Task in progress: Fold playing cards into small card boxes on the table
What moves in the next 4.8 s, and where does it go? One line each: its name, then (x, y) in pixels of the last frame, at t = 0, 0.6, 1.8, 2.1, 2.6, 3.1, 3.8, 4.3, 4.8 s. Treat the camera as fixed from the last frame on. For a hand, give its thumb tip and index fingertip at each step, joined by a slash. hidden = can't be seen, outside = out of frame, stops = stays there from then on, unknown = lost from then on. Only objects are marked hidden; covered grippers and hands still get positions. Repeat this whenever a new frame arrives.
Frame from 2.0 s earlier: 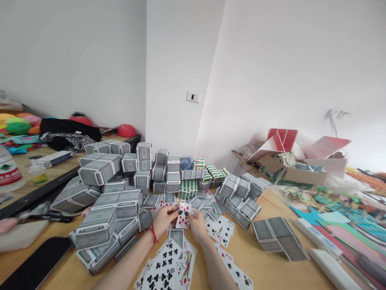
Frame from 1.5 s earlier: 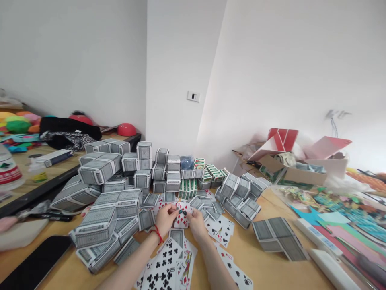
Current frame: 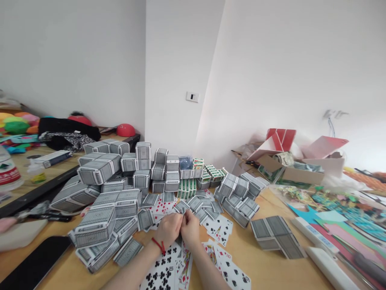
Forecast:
left hand: (180, 218)/(180, 223) (173, 209)/(172, 213) (171, 208)/(172, 211) (174, 210)/(176, 208) (174, 213)/(177, 208) (174, 213)/(175, 213) (175, 214)/(179, 216) (178, 211)/(177, 215) (178, 211)/(174, 219)
right hand: (182, 215)/(183, 221) (183, 209)/(182, 216) (182, 212)/(185, 222) (186, 212)/(183, 211) (186, 214)/(187, 215) (186, 215)/(186, 214) (181, 211)/(183, 215) stops

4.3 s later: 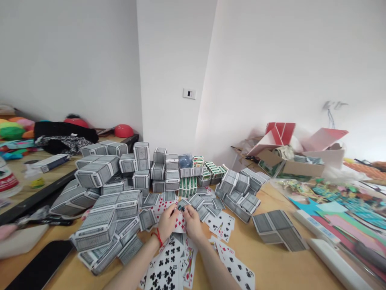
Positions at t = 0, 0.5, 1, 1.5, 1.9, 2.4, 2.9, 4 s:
red diamond playing cards with grey backs: (180, 221) (182, 220) (183, 211) (182, 211) (179, 211) (176, 216) (176, 214) (182, 219)
left hand: (180, 210)/(179, 214) (179, 209)/(176, 218) (178, 210)/(176, 217) (176, 209)/(174, 217) (173, 208)/(177, 204) (173, 206)/(175, 207) (171, 205)/(171, 211) (177, 214)/(183, 216)
right hand: (183, 209)/(184, 215) (183, 208)/(185, 215) (187, 208)/(190, 209) (186, 209)/(186, 208) (184, 208)/(185, 216) (179, 215)/(181, 221) (180, 210)/(176, 215) (186, 208)/(183, 211)

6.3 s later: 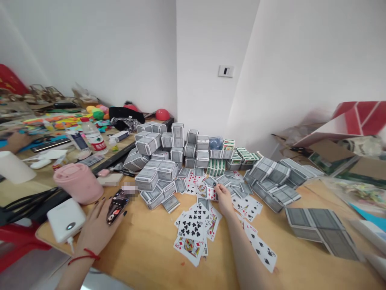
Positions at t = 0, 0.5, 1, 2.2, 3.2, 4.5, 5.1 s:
red diamond playing cards with grey backs: (212, 193) (211, 194) (211, 194) (210, 191) (212, 188) (220, 189) (209, 186)
left hand: (120, 212)/(112, 199) (120, 213)/(121, 203) (121, 211)/(111, 199) (200, 195)/(202, 183) (208, 180)/(210, 180) (208, 184)/(206, 175) (204, 190)/(210, 183)
right hand: (215, 186)/(216, 191) (214, 187)/(215, 192) (214, 187)/(215, 191) (215, 184)/(215, 190) (218, 182)/(212, 182) (223, 184)/(223, 183) (212, 183)/(212, 179)

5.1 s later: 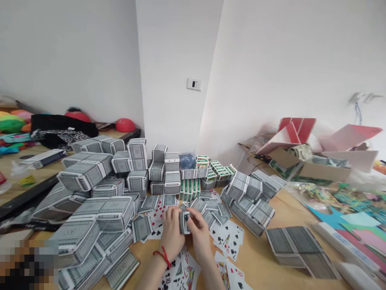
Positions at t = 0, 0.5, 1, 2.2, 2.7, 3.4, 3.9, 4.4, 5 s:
red diamond playing cards with grey backs: (184, 222) (185, 222) (187, 221) (187, 218) (189, 216) (192, 216) stops
left hand: (178, 229)/(185, 217) (181, 228)/(186, 217) (182, 227)/(185, 215) (185, 218)/(186, 207) (190, 229)/(189, 207) (189, 230)/(187, 206) (191, 232)/(190, 206) (191, 230)/(189, 206) (192, 229)/(191, 206)
right hand: (188, 219)/(187, 211) (186, 218)/(186, 212) (183, 223)/(191, 205) (193, 217)/(196, 205) (191, 224)/(192, 205) (198, 222)/(200, 203) (199, 222)/(200, 203) (203, 221)/(204, 202) (196, 223)/(198, 204)

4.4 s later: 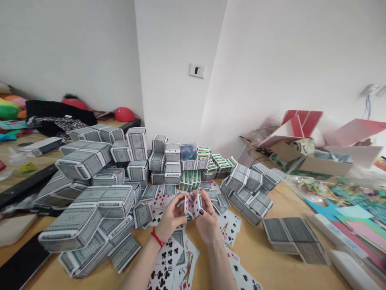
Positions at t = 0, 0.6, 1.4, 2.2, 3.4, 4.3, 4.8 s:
red diamond playing cards with grey backs: (194, 206) (192, 206) (186, 208) (191, 212) (184, 211) (182, 209) (188, 203)
left hand: (191, 218)/(189, 196) (192, 217)/(191, 196) (184, 204)/(186, 198) (195, 218)/(192, 204) (190, 219)/(188, 206) (181, 214)/(186, 201) (182, 203)/(182, 191)
right hand: (203, 210)/(204, 192) (195, 212)/(198, 195) (188, 213)/(191, 197) (197, 215)/(197, 196) (186, 220)/(186, 199) (182, 212)/(177, 209) (192, 206)/(192, 200)

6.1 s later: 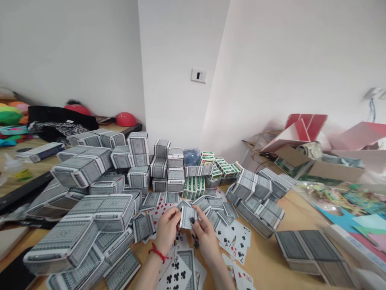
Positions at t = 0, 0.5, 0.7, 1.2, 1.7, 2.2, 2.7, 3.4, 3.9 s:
red diamond playing cards with grey backs: (188, 217) (187, 219) (191, 214) (193, 221) (193, 236) (195, 228) (192, 228) hidden hidden
left hand: (183, 213)/(180, 222) (184, 213)/(181, 224) (185, 214)/(184, 227) (187, 217)/(184, 231) (192, 223)/(182, 237) (195, 219)/(193, 229) (187, 214)/(187, 232) (162, 219)/(165, 208) (164, 217)/(161, 206)
right hand: (193, 220)/(194, 205) (194, 221)/(192, 207) (197, 217)/(197, 205) (198, 214)/(197, 216) (196, 219)/(194, 227) (205, 214)/(201, 221) (197, 214)/(194, 223) (185, 226)/(182, 224) (187, 227)/(182, 226)

